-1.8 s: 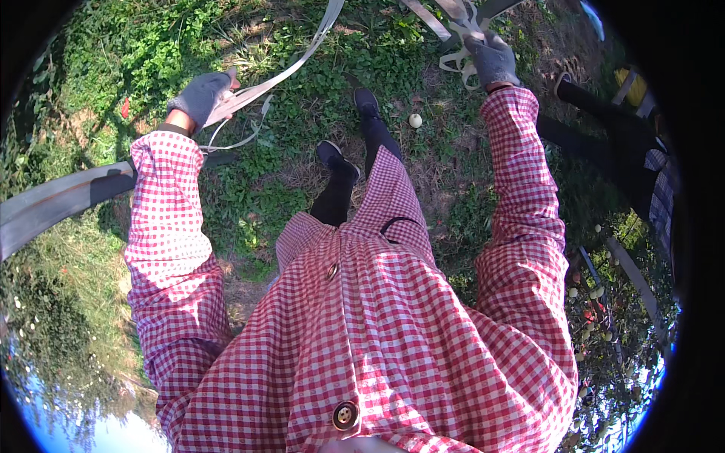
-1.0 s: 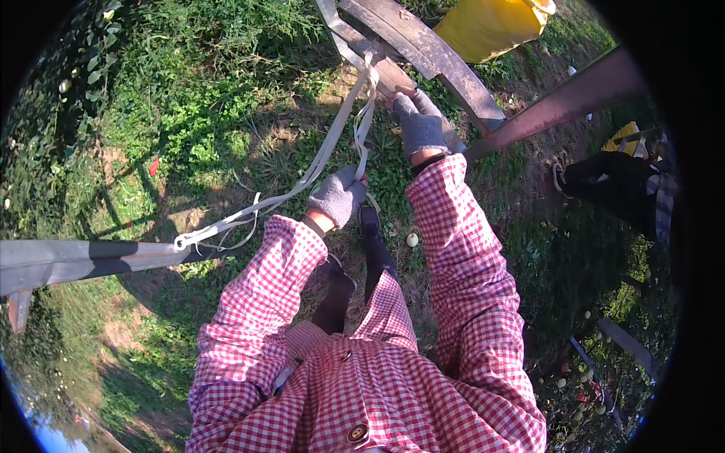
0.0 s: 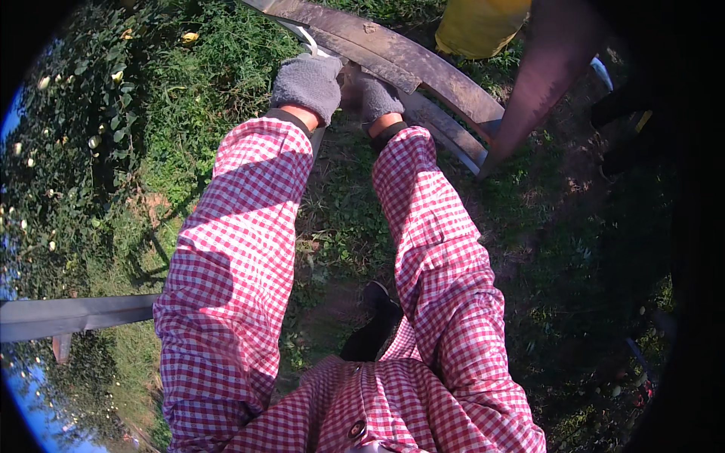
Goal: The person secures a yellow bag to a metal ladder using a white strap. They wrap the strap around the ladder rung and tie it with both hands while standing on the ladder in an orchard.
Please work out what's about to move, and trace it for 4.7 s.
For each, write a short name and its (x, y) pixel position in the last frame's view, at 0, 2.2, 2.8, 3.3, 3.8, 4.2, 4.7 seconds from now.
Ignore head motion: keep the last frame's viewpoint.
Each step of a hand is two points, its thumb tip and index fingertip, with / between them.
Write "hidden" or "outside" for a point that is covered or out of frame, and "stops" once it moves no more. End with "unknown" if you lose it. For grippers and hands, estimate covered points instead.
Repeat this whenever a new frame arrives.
white strap: (322, 57) (335, 113) (363, 118) (356, 128) (346, 132) (345, 117) (349, 119)
left hand: (331, 73)/(330, 66) (323, 86)/(325, 86) (337, 89)/(340, 92) (372, 148)/(358, 113) (337, 120)/(333, 100) (332, 88)/(338, 93) (337, 95)/(343, 96)
right hand: (351, 72)/(344, 82) (358, 91)/(356, 98) (369, 125)/(360, 129) (354, 131)/(359, 119) (353, 146)/(352, 134) (364, 136)/(367, 134) (366, 143)/(366, 152)

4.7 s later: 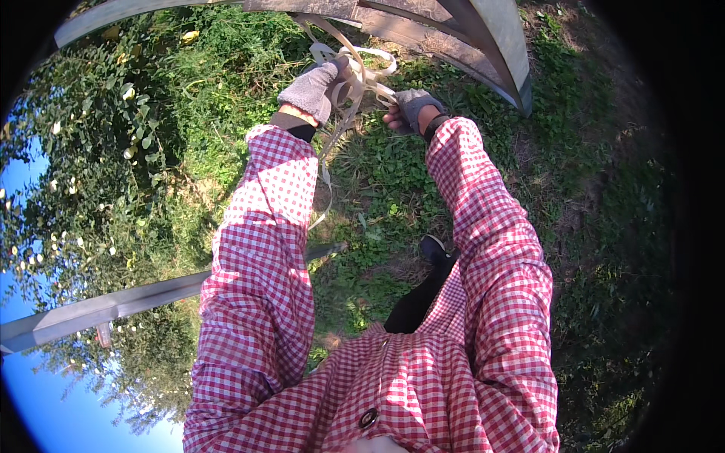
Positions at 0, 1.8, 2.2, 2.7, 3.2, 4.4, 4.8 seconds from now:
white strap: (358, 82) (333, 107) (308, 111) (372, 120) (325, 111) (319, 171) (319, 171)
left hand: (334, 63)/(341, 61) (305, 83)/(316, 89) (276, 82)/(297, 84) (250, 39)/(247, 40) (307, 110)/(308, 108) (510, 285)/(508, 281) (488, 308)/(488, 300)
right hand: (385, 101)/(388, 110) (392, 159)/(388, 142) (318, 32)/(315, 22) (330, 36)/(328, 34) (435, 163)/(431, 163) (637, 220)/(634, 220) (641, 227)/(637, 224)

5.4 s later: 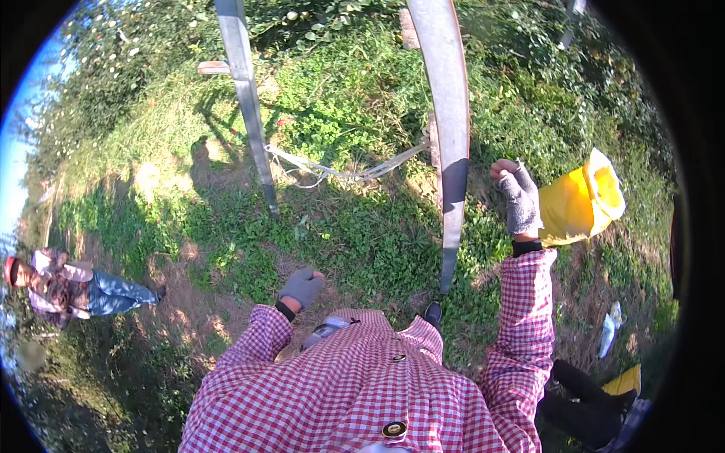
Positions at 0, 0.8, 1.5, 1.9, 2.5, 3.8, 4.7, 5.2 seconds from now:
metal tripod ladder: (442, 108) (385, 18) (521, 15) (595, 90) (622, 131) (617, 134) (571, 76) (549, 59)
left hand: (320, 281)/(320, 278) (370, 247)/(364, 247) (366, 49)/(319, 40) (461, 120)/(439, 110) (529, 142)/(515, 128) (562, 37)/(560, 30) outside outside
right hand: (502, 170)/(500, 161) (419, 119)/(416, 115) (562, 145)/(536, 131) (612, 159)/(604, 164) (572, 186)/(571, 195) (605, 211)/(593, 205) (554, 179)/(538, 173) (539, 143)/(526, 141)

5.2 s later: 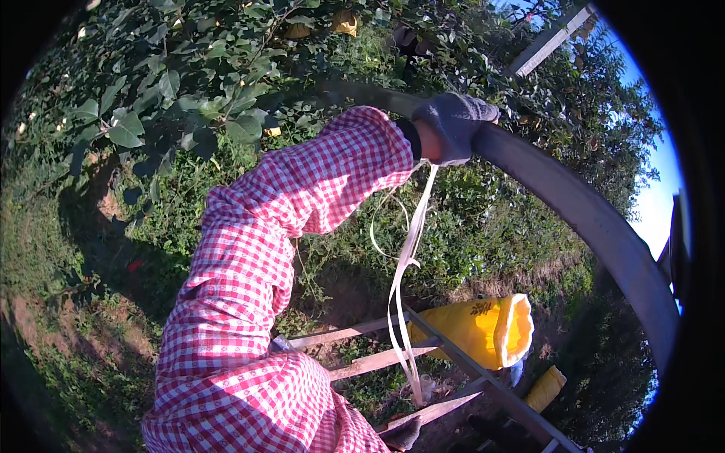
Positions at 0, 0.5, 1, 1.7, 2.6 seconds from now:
metal tripod ladder: (481, 383) (536, 295) (518, 225) (382, 143) (465, 158)
left hand: (472, 145)/(483, 132) (396, 71)/(396, 66) (367, 87)/(361, 80) (321, 114)/(312, 99) (466, 158)/(463, 141)
right hand: (424, 403)/(409, 399) (415, 318)/(406, 318) (389, 271)/(390, 273) (436, 264)/(434, 265) (477, 104)/(472, 105)

